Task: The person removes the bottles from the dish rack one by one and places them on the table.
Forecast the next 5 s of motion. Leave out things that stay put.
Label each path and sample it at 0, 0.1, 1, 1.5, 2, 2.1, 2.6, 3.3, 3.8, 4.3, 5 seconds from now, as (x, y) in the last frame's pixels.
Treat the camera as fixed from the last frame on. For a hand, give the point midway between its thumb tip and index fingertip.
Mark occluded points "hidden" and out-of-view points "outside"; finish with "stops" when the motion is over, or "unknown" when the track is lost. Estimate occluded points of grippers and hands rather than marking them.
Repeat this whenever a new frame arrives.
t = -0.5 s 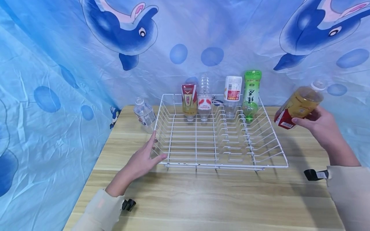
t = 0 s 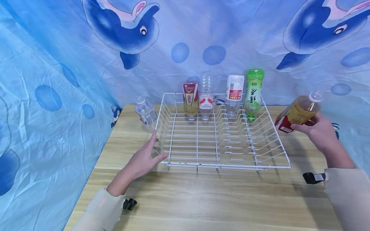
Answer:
gold and red labeled bottle: (298, 114) (297, 115) (287, 124) (286, 125) stops
right hand: (295, 117) (295, 118) (285, 127) (284, 129) (284, 130) (284, 130) (284, 131) (283, 130) (283, 134) (297, 135) (274, 144)

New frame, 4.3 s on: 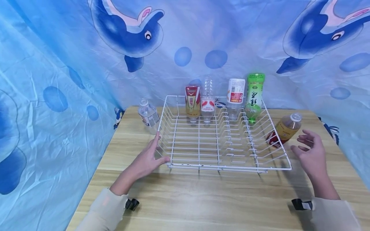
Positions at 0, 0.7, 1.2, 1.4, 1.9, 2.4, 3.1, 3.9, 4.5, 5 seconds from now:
left hand: (160, 145) (162, 145) (174, 133) (182, 127) (190, 119) (187, 109) (190, 99) (192, 100) (189, 100) (188, 101)
right hand: (298, 137) (275, 147) (274, 150) stops

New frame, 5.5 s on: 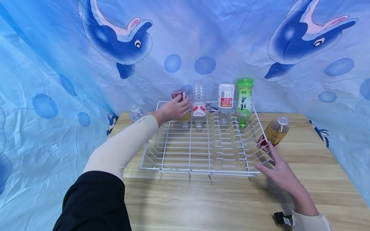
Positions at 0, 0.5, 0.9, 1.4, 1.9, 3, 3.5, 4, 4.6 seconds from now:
gold and red labeled bottle: (183, 109) (180, 110) (180, 111) (184, 114) (187, 109) (193, 104) (198, 106) (207, 109) (218, 115)
left hand: (178, 107) (174, 106) (175, 106) (178, 107) (179, 109) (188, 109) (193, 112) (204, 115) (195, 123)

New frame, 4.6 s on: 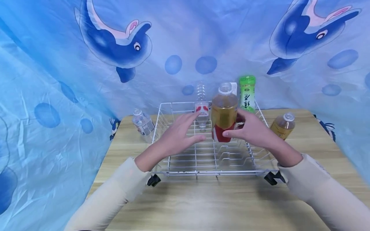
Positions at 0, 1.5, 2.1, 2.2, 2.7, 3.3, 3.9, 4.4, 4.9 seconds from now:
gold and red labeled bottle: (224, 114) (309, 123) (307, 141) (306, 142) (299, 146) (297, 147) (298, 147) (295, 148) (295, 148)
left hand: (200, 124) (158, 152) stops
right hand: (222, 123) (303, 133) (303, 148) (301, 150) (296, 154) (295, 153) (294, 153) (301, 147) (313, 139)

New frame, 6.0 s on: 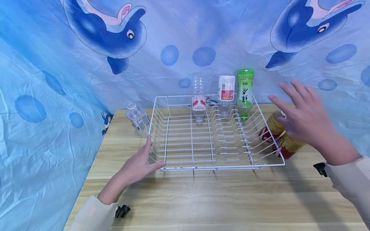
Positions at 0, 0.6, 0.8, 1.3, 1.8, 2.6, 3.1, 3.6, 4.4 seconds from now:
right hand: (272, 106) (252, 101) (249, 100) (238, 96) (234, 95) (227, 95) stops

